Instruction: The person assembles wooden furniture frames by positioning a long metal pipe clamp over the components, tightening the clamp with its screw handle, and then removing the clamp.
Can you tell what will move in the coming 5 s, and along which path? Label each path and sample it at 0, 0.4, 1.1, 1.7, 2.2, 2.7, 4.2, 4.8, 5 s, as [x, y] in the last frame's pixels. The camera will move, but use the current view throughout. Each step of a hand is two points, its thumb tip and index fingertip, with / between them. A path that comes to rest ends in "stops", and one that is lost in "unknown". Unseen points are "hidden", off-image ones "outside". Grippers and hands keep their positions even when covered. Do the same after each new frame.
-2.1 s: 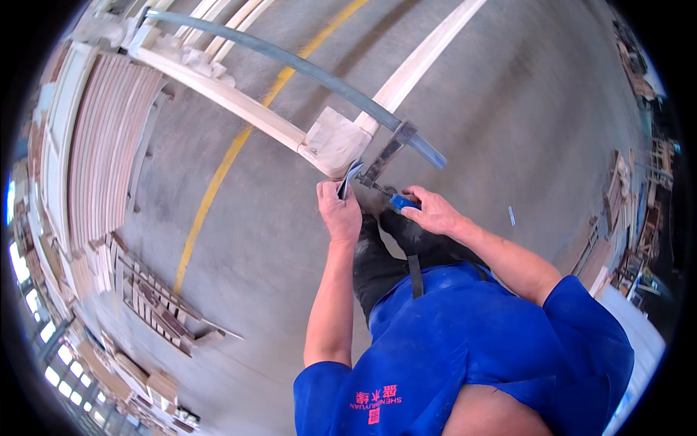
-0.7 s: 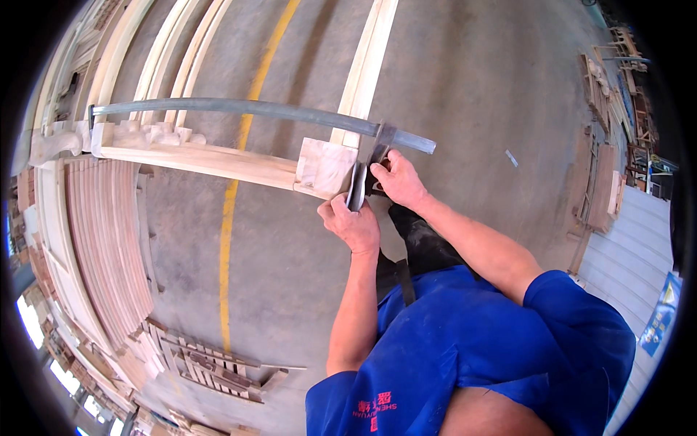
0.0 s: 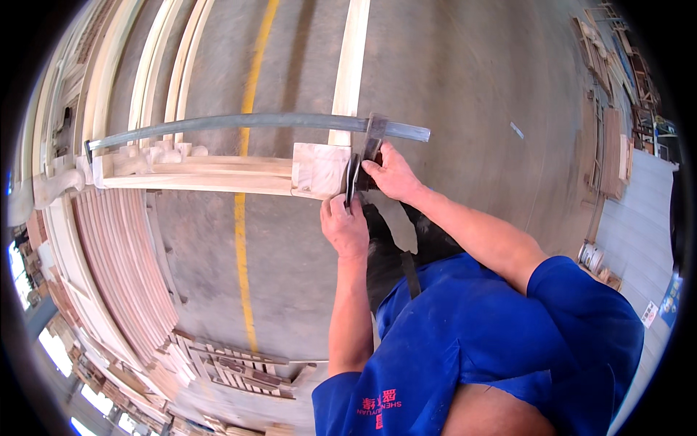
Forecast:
long metal bar clamp with blue handle: [272, 120] [271, 123] [274, 123] [277, 123] [283, 127] [281, 128] [269, 120] [253, 117] [244, 114]
left hand: [354, 198]/[345, 199] [353, 204]/[330, 196] [276, 116]/[278, 116] [279, 117]/[279, 119] [275, 124]/[277, 124] [281, 126]/[279, 127] [345, 195]/[326, 155] [353, 191]/[332, 153] [356, 190]/[334, 151]
right hand: [365, 163]/[364, 145] [363, 165]/[363, 148] [364, 166]/[363, 148] [365, 167]/[365, 151] [357, 172]/[361, 155] [356, 171]/[360, 154] [399, 189]/[395, 181] [398, 198]/[396, 179] [402, 187]/[400, 185]

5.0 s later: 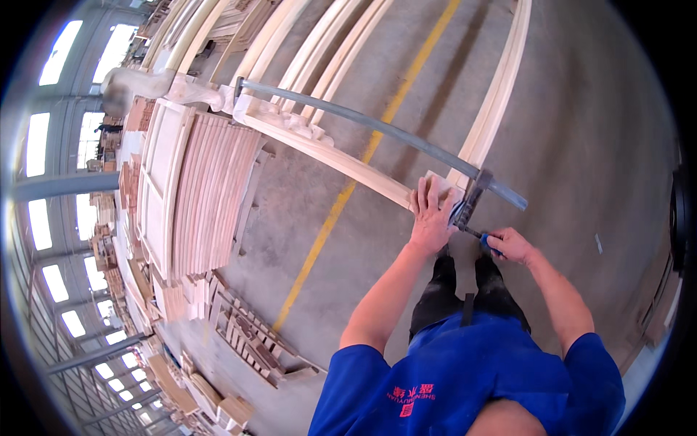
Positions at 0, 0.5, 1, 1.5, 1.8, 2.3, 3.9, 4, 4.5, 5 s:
long metal bar clamp with blue handle: [392, 131] [378, 124] [386, 122] [392, 126] [403, 141] [419, 147] [411, 143] [410, 142] [401, 138] [379, 130]
left hand: [454, 229]/[452, 190] [459, 227]/[457, 189] [462, 228]/[459, 190] [461, 233]/[453, 179] [440, 237]/[456, 169] [440, 232]/[469, 171] [446, 224]/[466, 164] [445, 225]/[465, 164] [451, 224]/[470, 166] [468, 223]/[476, 176]
right hand: [488, 243]/[487, 242] [487, 251]/[492, 248] [488, 251]/[490, 246] [484, 244]/[490, 239] [481, 246]/[486, 241] [478, 252]/[480, 248] [472, 246]/[472, 239] [472, 246]/[475, 238] [474, 252]/[481, 247] [482, 253]/[488, 247]

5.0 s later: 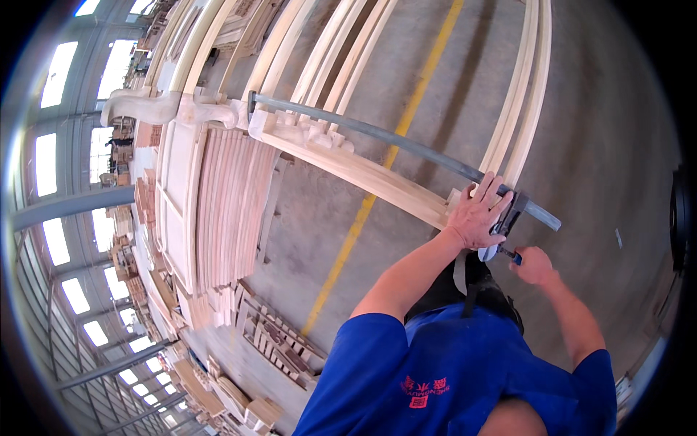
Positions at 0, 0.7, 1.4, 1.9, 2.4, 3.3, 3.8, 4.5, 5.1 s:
long metal bar clamp with blue handle: [408, 144] [407, 142] [407, 141] [409, 142] [408, 144] [408, 143] [411, 148] [400, 137] [407, 106]
right hand: [512, 268]/[517, 261] [515, 271]/[514, 268] [515, 270]/[514, 268] [516, 270]/[515, 263] [515, 266]/[519, 256] [514, 272]/[511, 271] [516, 265]/[517, 259] [506, 262]/[518, 228] [513, 254]/[538, 242]

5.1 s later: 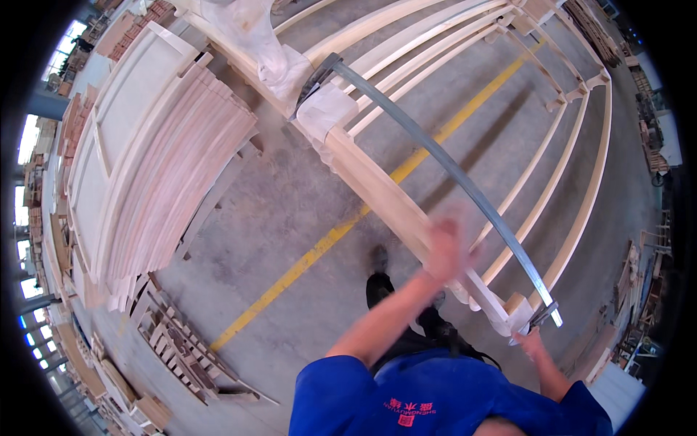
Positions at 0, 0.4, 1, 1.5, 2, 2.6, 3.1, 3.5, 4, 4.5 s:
long metal bar clamp with blue handle: [452, 166] [452, 166] [435, 137] [435, 132] [435, 140] [436, 189] [477, 232] [439, 187] [434, 177] [424, 166]
left hand: [473, 242]/[464, 209] [320, 97]/[298, 96] [338, 88]/[312, 91] [337, 87]/[313, 90] [327, 87]/[311, 90] [294, 93]/[283, 95] [281, 82]/[272, 85] [313, 86]/[298, 89] [324, 93]/[308, 103] [328, 101]/[311, 105]
right hand: [512, 335]/[525, 326] [515, 337]/[529, 327] [521, 345]/[526, 336] [523, 347]/[529, 338] [522, 349]/[531, 342] [505, 341]/[527, 326] [505, 337]/[539, 325] [403, 230]/[418, 211] [387, 217]/[391, 213] [376, 200]/[378, 205]

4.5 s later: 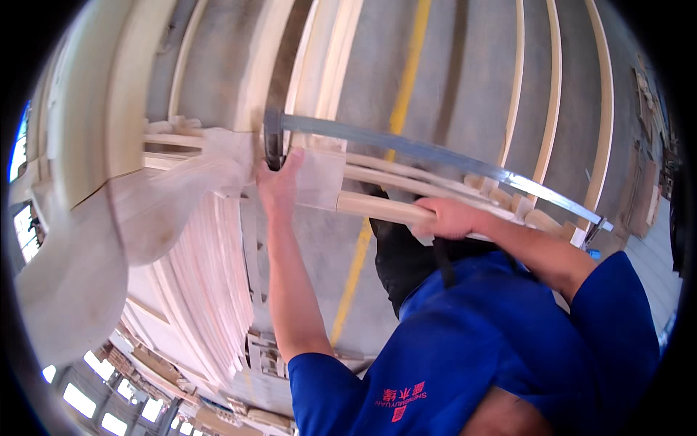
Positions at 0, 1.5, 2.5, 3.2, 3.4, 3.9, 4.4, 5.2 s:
long metal bar clamp with blue handle: [441, 155] [373, 149] [382, 121] [393, 107] [396, 120] [483, 168] [548, 188] [548, 188]
left hand: [298, 150]/[283, 160] [298, 156]/[283, 164] [302, 148]/[288, 155] [309, 141]/[292, 146] [303, 145]/[284, 149] [285, 146]/[262, 146] [513, 212]/[507, 189] [539, 251]/[533, 231]
right hand: [413, 221]/[414, 211] [320, 154]/[310, 161] [312, 153]/[300, 164] [336, 149]/[333, 166] [365, 164]/[368, 178] [473, 206]/[472, 191] [531, 269]/[526, 259] [565, 268]/[559, 264]

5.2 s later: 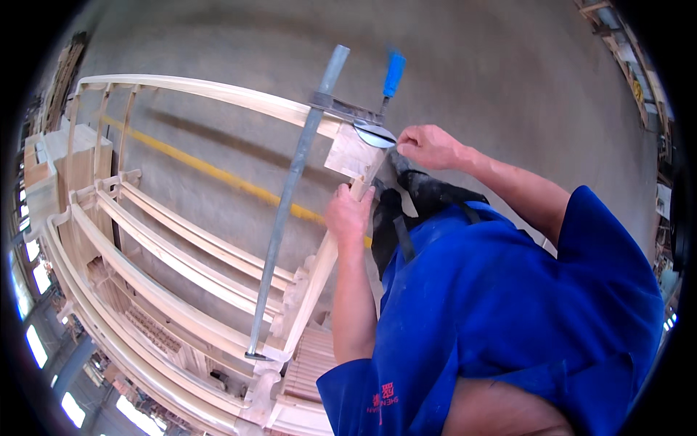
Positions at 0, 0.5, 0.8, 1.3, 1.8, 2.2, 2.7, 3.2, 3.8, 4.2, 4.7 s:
long metal bar clamp with blue handle: [289, 191] [289, 191] [289, 191] [289, 191] [289, 191] [289, 191] [307, 189] [318, 193] [298, 205] [291, 204] [291, 204]
pale rectangular wooden furniture frame: [323, 262] [323, 262] [323, 262] [323, 262] [323, 262] [323, 262] [334, 248] [316, 250] [312, 254] [324, 270] outside
left hand: [372, 189]/[349, 192] [362, 171]/[356, 177] [358, 171]/[352, 185] [354, 170]/[321, 184] [360, 162]/[326, 179] [406, 175]/[399, 185] [364, 156]/[354, 164] [365, 153]/[360, 170] [361, 147]/[357, 157] [376, 168]/[380, 167] [378, 185]/[376, 183]
right hand: [402, 148]/[403, 146] [402, 152]/[403, 148] [412, 121]/[412, 120] [403, 78]/[403, 78] [349, 89]/[344, 84] [270, 116]/[263, 87] [257, 115]/[260, 101] [256, 113]/[259, 99] [256, 110]/[262, 90] [291, 54]/[282, 44] [320, 76]/[305, 70]

